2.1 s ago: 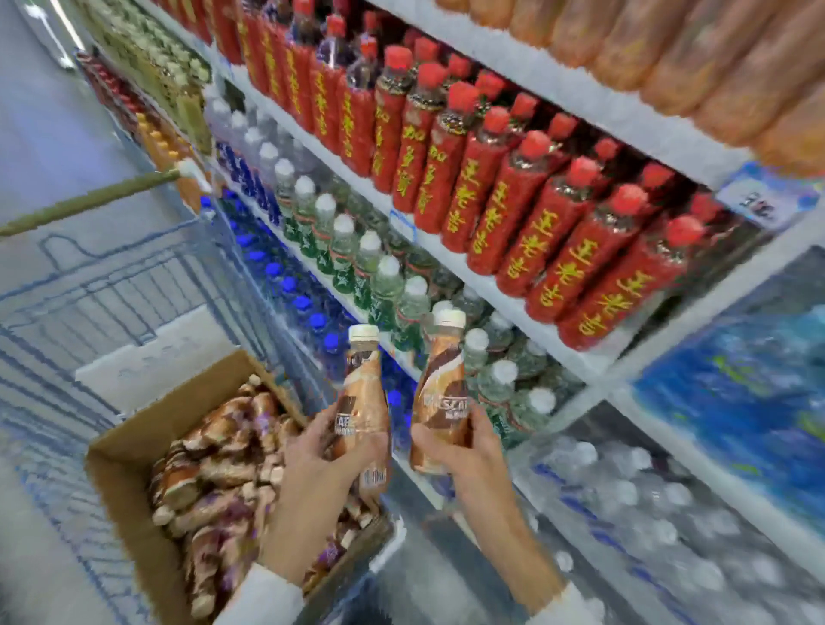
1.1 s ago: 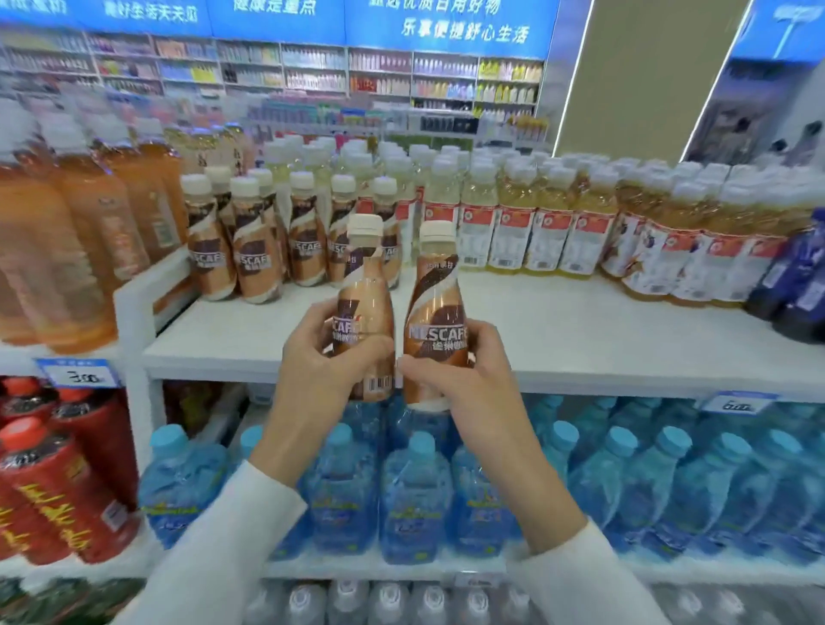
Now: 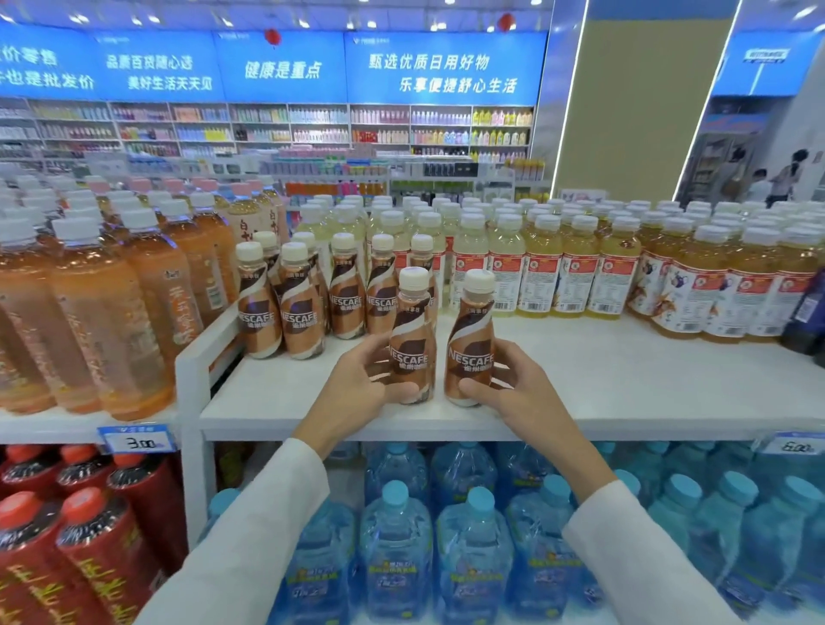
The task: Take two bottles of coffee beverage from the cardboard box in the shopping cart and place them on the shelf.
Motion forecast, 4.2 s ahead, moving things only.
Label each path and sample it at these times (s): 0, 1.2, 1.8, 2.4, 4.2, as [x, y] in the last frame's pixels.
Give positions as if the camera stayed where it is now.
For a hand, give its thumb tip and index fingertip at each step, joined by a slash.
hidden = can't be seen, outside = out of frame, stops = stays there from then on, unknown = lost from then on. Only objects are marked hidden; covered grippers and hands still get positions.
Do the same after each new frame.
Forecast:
brown Nescafe coffee bottle: [411, 339] [398, 328] [340, 305] [339, 302] hidden
brown Nescafe coffee bottle: [470, 339] [446, 333] [382, 306] [382, 304] hidden
left hand: [419, 392]/[407, 340] [418, 375]/[387, 347] [354, 342]/[323, 324] [353, 336]/[327, 328] outside
right hand: [459, 386]/[474, 343] [434, 378]/[455, 337] [375, 345]/[393, 313] [373, 341]/[398, 314] outside

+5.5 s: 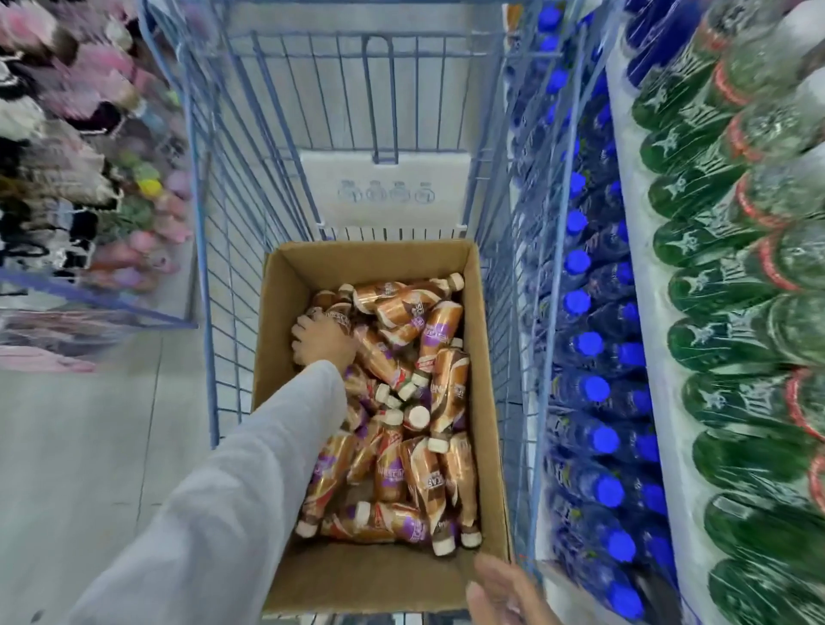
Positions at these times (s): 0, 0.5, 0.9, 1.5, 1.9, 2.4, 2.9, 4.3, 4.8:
brown Nescafe coffee bottle: [335, 316] [298, 387] [287, 458] [262, 465] hidden hidden hidden hidden hidden
brown Nescafe coffee bottle: [415, 302] [415, 302] [410, 301] [437, 386] outside hidden hidden hidden hidden
left hand: [359, 334]/[315, 319] [340, 409]/[321, 399] [318, 491]/[309, 459] [308, 477]/[307, 427] outside/[563, 541] unknown
right hand: [463, 598]/[467, 568] [435, 451]/[441, 445] [398, 277]/[415, 304] [415, 389]/[436, 370] outside unknown

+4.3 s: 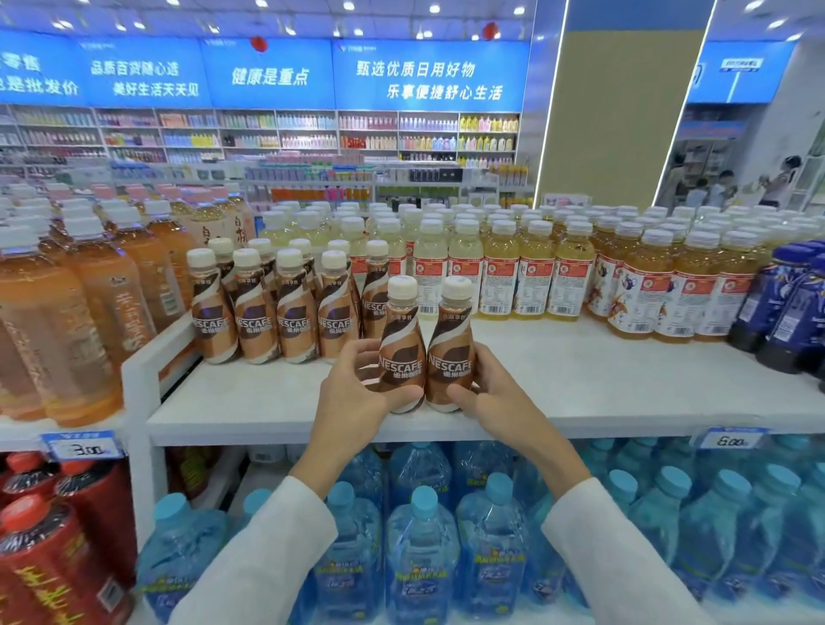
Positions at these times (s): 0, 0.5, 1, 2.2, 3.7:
brown Nescafe coffee bottle: [401, 344] [400, 345] [305, 345] [174, 321] [184, 343]
brown Nescafe coffee bottle: [450, 344] [448, 345] [398, 330] [370, 306] [388, 321]
left hand: [423, 392]/[387, 347] [420, 391]/[389, 347] [333, 388]/[300, 350] [215, 364]/[167, 332] outside
right hand: [446, 395]/[445, 349] [435, 391]/[458, 349] [386, 370]/[408, 339] [363, 340]/[386, 314] [347, 584]/[344, 518]

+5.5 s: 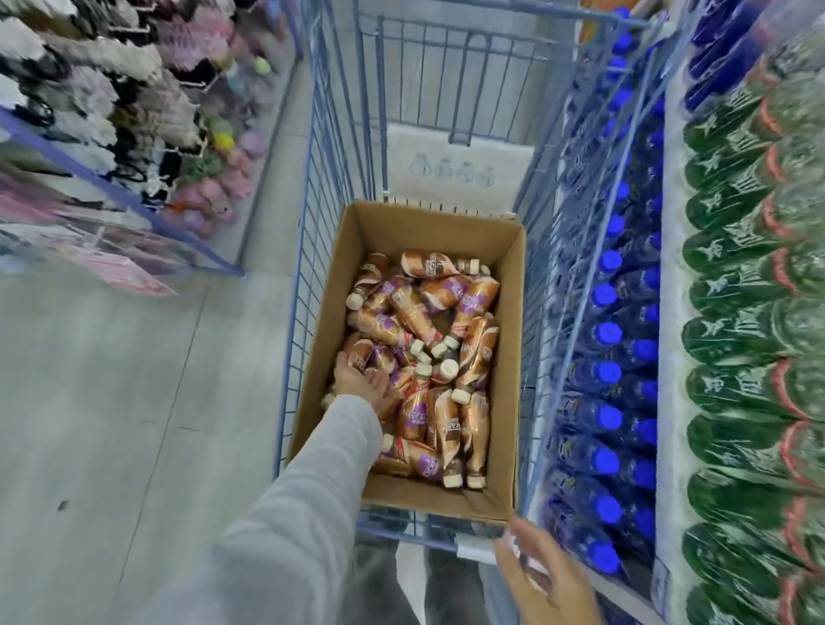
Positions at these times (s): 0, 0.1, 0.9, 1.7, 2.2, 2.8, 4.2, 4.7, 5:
brown Nescafe coffee bottle: [352, 361] [351, 361] [348, 361] [324, 403] [308, 437] [312, 463] hidden hidden hidden
brown Nescafe coffee bottle: [477, 353] [477, 353] [477, 353] [477, 353] [467, 363] [453, 362] hidden hidden hidden

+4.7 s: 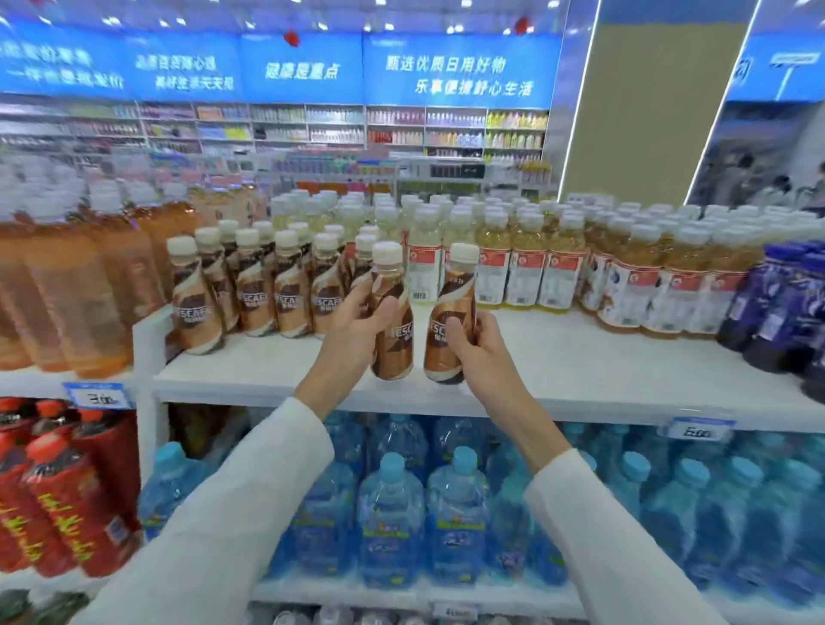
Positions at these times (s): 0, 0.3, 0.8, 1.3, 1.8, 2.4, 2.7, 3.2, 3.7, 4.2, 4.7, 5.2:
brown Nescafe coffee bottle: [391, 313] [387, 321] [390, 320] [387, 320] [263, 310] [240, 299] stops
brown Nescafe coffee bottle: [451, 316] [440, 322] [439, 320] [430, 321] [304, 313] [279, 299] stops
left hand: [395, 299]/[396, 277] [391, 307]/[396, 285] [414, 365]/[371, 329] [403, 362]/[376, 326] [279, 343]/[249, 321] [247, 330]/[219, 317] [247, 329]/[220, 317] [250, 332]/[216, 314] [195, 420]/[176, 403] outside outside outside
right hand: [446, 319]/[451, 314] [435, 330]/[443, 316] [412, 362]/[448, 329] [416, 367]/[437, 328] [287, 352]/[318, 318] [259, 334]/[296, 307] [260, 334]/[297, 306] [259, 335]/[301, 304] [256, 417]/[263, 382] outside outside outside

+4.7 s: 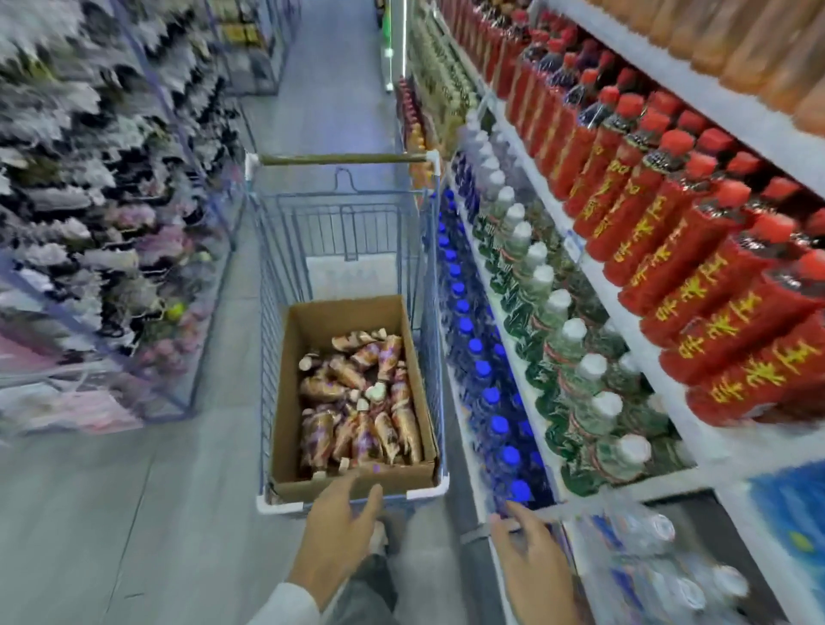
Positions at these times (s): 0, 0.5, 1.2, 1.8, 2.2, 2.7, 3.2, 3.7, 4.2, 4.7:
brown Nescafe coffee bottle: hidden [381, 413] [388, 444] [345, 404] [310, 421] [329, 404] [387, 341] [670, 446] outside hidden
brown Nescafe coffee bottle: [406, 430] [406, 430] [406, 430] [406, 430] [404, 424] [383, 416] [448, 366] [787, 543] hidden hidden
left hand: [377, 480]/[368, 462] [372, 411]/[367, 409] [376, 453]/[395, 427] [349, 403]/[345, 414] [312, 423]/[314, 430] [332, 402]/[333, 409] [394, 332]/[399, 347] [692, 447]/[670, 465] outside unknown
right hand: [484, 521]/[494, 507] [430, 450]/[434, 444] [434, 480]/[438, 476] [404, 412]/[398, 418] [407, 413]/[393, 423] [395, 402]/[381, 414] [437, 364]/[451, 363] [759, 542]/[764, 529] unknown

